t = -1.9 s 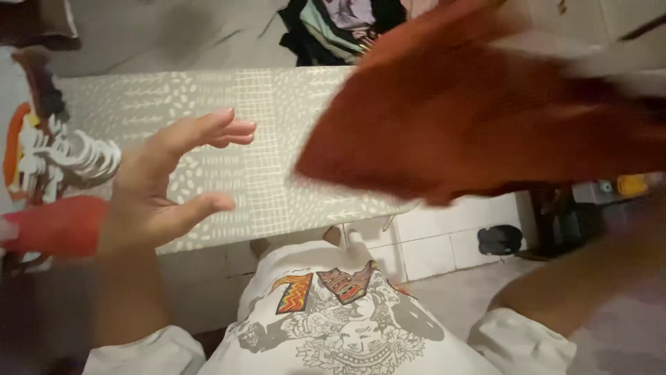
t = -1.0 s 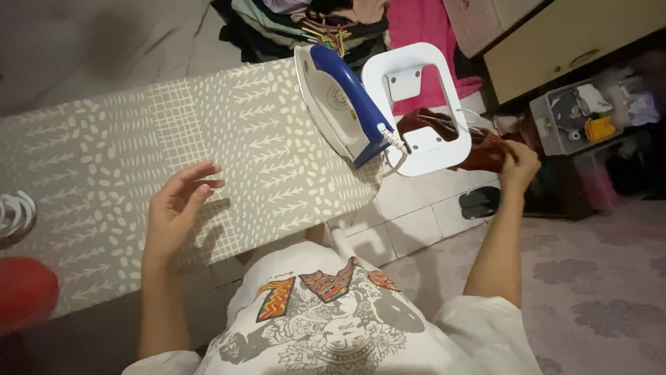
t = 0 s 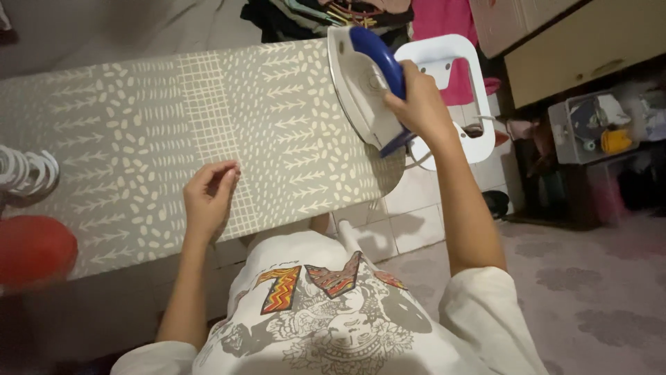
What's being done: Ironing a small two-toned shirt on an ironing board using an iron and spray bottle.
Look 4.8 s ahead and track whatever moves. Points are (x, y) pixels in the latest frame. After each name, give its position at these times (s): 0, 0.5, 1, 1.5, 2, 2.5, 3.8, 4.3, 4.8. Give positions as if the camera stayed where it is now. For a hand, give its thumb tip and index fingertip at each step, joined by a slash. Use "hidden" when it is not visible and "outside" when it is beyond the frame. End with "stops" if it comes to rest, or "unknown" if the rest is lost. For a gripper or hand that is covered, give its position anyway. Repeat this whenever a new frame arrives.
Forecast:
rust and beige two-toned shirt: hidden hidden hidden hidden hidden hidden (13, 50) (201, 11) (249, 70)
blue and white iron: (368, 89) (452, 84) (378, 132) stops
white plastic hanger: hidden hidden hidden hidden hidden hidden outside outside (382, 2)
left hand: (232, 173)/(235, 165) (225, 172)/(228, 164) (201, 181)/(202, 172) (24, 268)/outside outside (27, 201)/outside outside outside (40, 324)/(1, 319)
right hand: (385, 97)/(399, 70) (471, 91)/(486, 79) (447, 104)/(488, 63) (268, 162)/(257, 134) (187, 217)/(159, 193) (147, 186)/(125, 164) (162, 42)/outside (315, 19)/outside (465, 40)/(439, 58)

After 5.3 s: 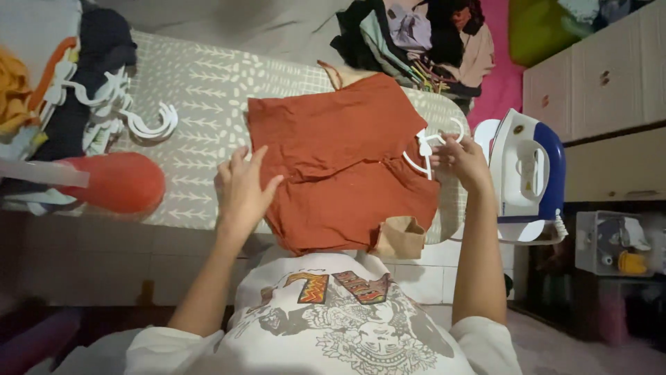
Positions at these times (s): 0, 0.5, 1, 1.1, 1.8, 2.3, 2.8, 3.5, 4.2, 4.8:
rust and beige two-toned shirt: (341, 167) (381, 155) (371, 182) (370, 184) (349, 176) (355, 173) (351, 176) (334, 147) (330, 148) (326, 151)
white plastic hanger: (425, 148) (438, 70) (395, 114) (394, 119) (419, 109) (387, 106) (384, 114) (565, 274) (482, 267) hidden
left hand: (281, 179)/(263, 148) (338, 241)/(344, 219) (319, 143)/(319, 126) (320, 143)/(323, 131) (293, 126)/(290, 120) (298, 123)/(305, 109) (313, 118)/(315, 120) (261, 98)/(254, 103) (254, 90)/(246, 95) (274, 103)/(262, 95)
right hand: (450, 137)/(443, 136) (454, 46)/(444, 37) (408, 109)/(398, 109) (406, 116)/(399, 116) (491, 95)/(482, 100) (468, 96)/(458, 99) (476, 104)/(462, 110) (657, 293)/(649, 287) (500, 259)/(501, 261) (473, 218)/(472, 216)

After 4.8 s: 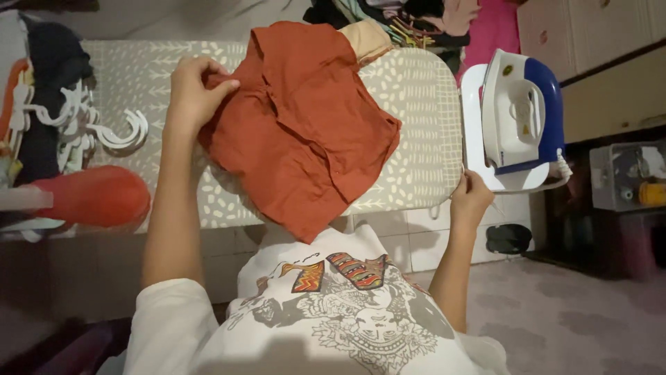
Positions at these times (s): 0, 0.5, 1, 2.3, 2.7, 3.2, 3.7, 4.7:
rust and beige two-toned shirt: (300, 127) (293, 118) (280, 110) (369, 138) (346, 91) (360, 149) (376, 148) (333, 127)
left hand: (235, 83)/(221, 77) (283, 97)/(276, 82) (296, 201)/(298, 182) (310, 229)/(322, 223) (386, 233)/(389, 221) (322, 133)/(297, 113) (336, 157)/(329, 142) (379, 211)/(390, 197)
right hand: (463, 176)/(463, 174) (453, 169)/(457, 156) (378, 141)/(371, 127) (339, 128)/(334, 131) (354, 136)/(349, 137) (336, 127)/(333, 127) (345, 127)/(341, 125) (317, 140)/(313, 133)

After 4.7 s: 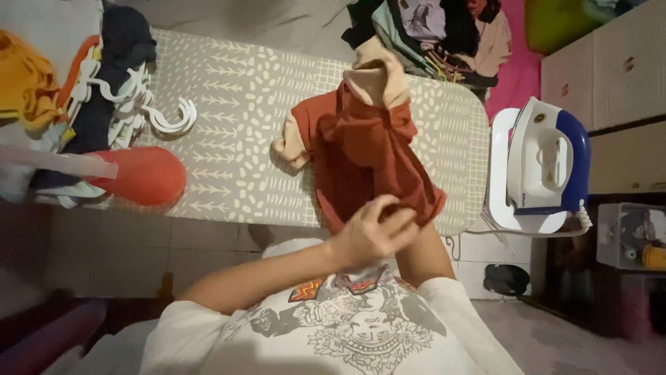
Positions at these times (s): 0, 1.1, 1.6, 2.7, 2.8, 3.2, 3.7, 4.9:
rust and beige two-toned shirt: (364, 146) (337, 165) (357, 158) (416, 123) (410, 126) (442, 165) (444, 173) (433, 164)
left hand: (399, 234)/(413, 222) (332, 186)/(318, 143) (237, 149)/(246, 124) (399, 203)/(415, 189) (416, 220)/(431, 206) (436, 271)/(455, 260) (430, 265)/(453, 252) (429, 267)/(457, 250)
right hand: (345, 155)/(342, 148) (397, 204)/(401, 184) (557, 176)/(542, 175) (425, 130)/(423, 98) (423, 126)/(421, 95) (418, 116)/(417, 90) (428, 151)/(427, 131) (398, 127)/(399, 109)

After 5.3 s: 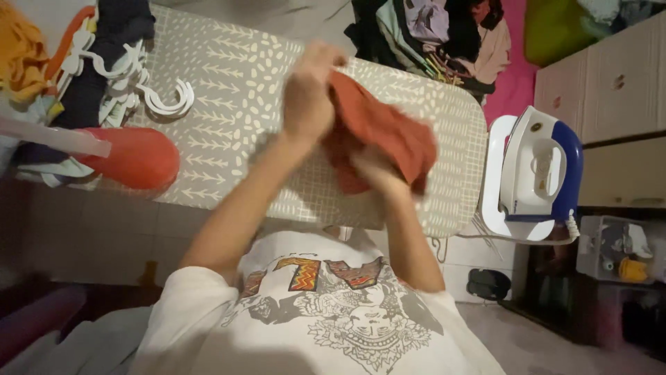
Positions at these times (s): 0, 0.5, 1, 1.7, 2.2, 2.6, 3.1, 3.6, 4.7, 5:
rust and beige two-toned shirt: (380, 133) (352, 89) (345, 173) (343, 167) (388, 55) (348, 143) (340, 124) (337, 139) (329, 158) (327, 158)
left hand: (329, 79)/(346, 70) (247, 52)/(256, 43) (283, 236)/(288, 219) (292, 142)/(291, 129) (242, 121)/(263, 94) (269, 149)/(272, 124) (228, 42)/(206, 21) (284, 141)/(257, 115) (322, 105)/(307, 103) (318, 113)/(317, 111)
right hand: (362, 148)/(364, 133) (559, 113)/(605, 92) (461, 163)/(471, 147) (401, 170)/(417, 153) (512, 142)/(515, 143) (441, 183)/(444, 166) (477, 112)/(488, 110) (398, 176)/(423, 149) (425, 115)/(423, 96) (364, 101)/(347, 101)

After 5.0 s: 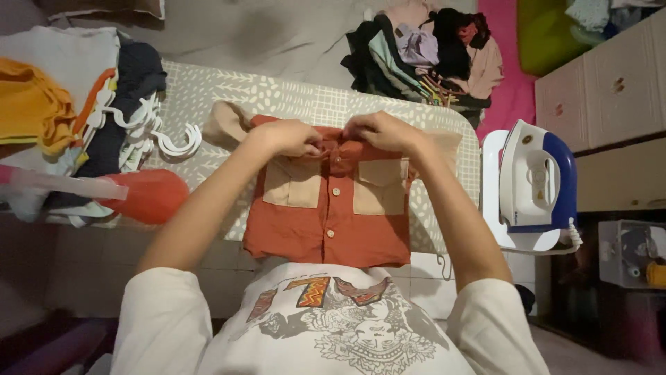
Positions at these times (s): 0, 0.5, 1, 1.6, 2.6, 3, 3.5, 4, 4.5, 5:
rust and beige two-toned shirt: (331, 190) (333, 185) (335, 183) (333, 179) (333, 175) (326, 183) (294, 186) (306, 193) (301, 199) (286, 194)
left hand: (319, 149)/(318, 147) (318, 104)/(322, 98) (319, 109)/(324, 108) (324, 124)/(326, 121) (380, 166)/(387, 132) (393, 162)/(392, 128) (385, 171)/(387, 142) (230, 232)/(208, 227) (231, 263)/(194, 240) (365, 226)/(370, 198)
right hand: (361, 134)/(346, 136) (372, 164)/(364, 158) (375, 136)/(373, 124) (378, 122)/(378, 124) (429, 142)/(445, 138) (446, 160)/(465, 148) (394, 183)/(404, 156) (378, 249)/(391, 220) (382, 288)/(378, 265) (366, 282)/(370, 272)

